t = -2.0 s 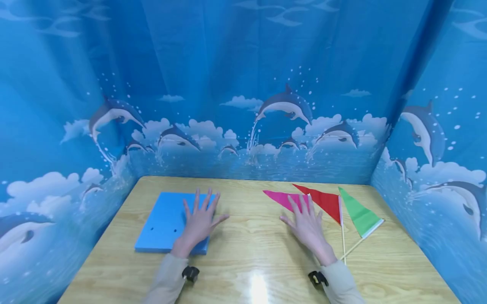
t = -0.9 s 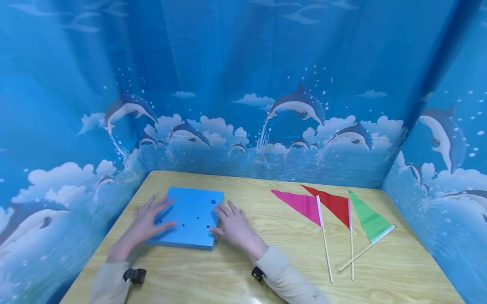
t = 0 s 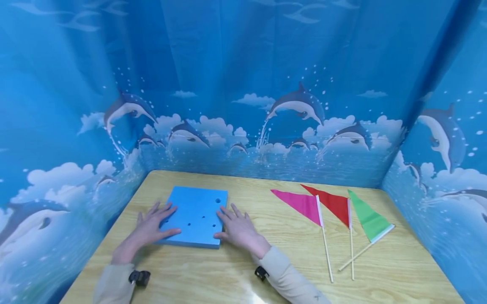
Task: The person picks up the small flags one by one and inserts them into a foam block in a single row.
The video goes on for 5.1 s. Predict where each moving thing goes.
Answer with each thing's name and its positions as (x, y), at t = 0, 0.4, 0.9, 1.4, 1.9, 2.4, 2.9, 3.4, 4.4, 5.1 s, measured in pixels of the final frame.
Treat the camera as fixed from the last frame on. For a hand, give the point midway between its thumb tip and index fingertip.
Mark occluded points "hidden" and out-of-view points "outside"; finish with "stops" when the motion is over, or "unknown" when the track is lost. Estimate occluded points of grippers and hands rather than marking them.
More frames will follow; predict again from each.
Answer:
blue foam block: (194, 216) (202, 216) (213, 215) (226, 217) (238, 218) (252, 221) (261, 224) (263, 226) hidden (262, 227)
left hand: (177, 219) (185, 218) (195, 219) unknown

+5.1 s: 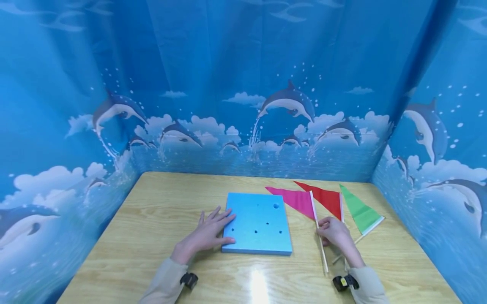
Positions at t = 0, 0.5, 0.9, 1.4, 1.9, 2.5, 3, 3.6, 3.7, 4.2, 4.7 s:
pink triangular flag: (303, 203) (305, 191) (300, 177) (272, 160) (243, 159) (228, 165) (225, 169) (225, 172) (225, 173) stops
right hand: (319, 230) (317, 217) (304, 202) (273, 186) (244, 186) (232, 191) (230, 194) (230, 198) (230, 198) (232, 199) (261, 197)

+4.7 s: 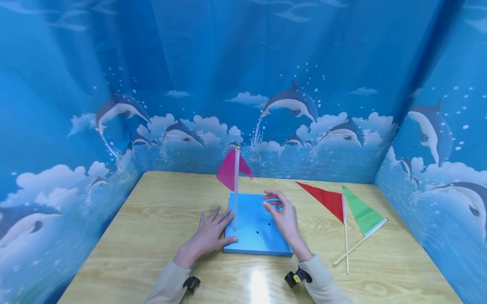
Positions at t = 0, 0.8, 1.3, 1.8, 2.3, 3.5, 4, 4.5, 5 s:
red triangular flag: (334, 203) (334, 203) (334, 204) (332, 203) (332, 201) (323, 181) (309, 164) (284, 157) (259, 166)
right hand: (263, 197) (343, 207) (348, 225) (344, 232) (345, 231) (327, 210) (310, 194) (283, 188) (262, 196)

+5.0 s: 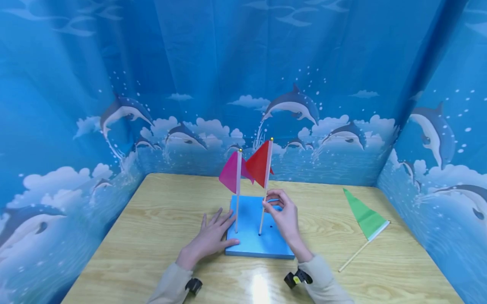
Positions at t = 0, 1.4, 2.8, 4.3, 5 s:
red triangular flag: (261, 168) (255, 178) stops
green triangular flag: (368, 220) (368, 220) (367, 220) hidden (325, 187)
right hand: (264, 198) (261, 207) (362, 237) unknown

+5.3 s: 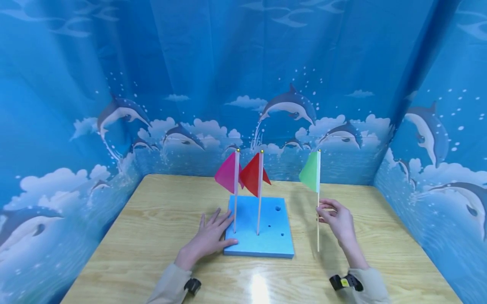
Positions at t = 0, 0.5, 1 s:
green triangular flag: (313, 175) (293, 164) (284, 169)
right hand: (318, 204) (295, 195) (285, 199)

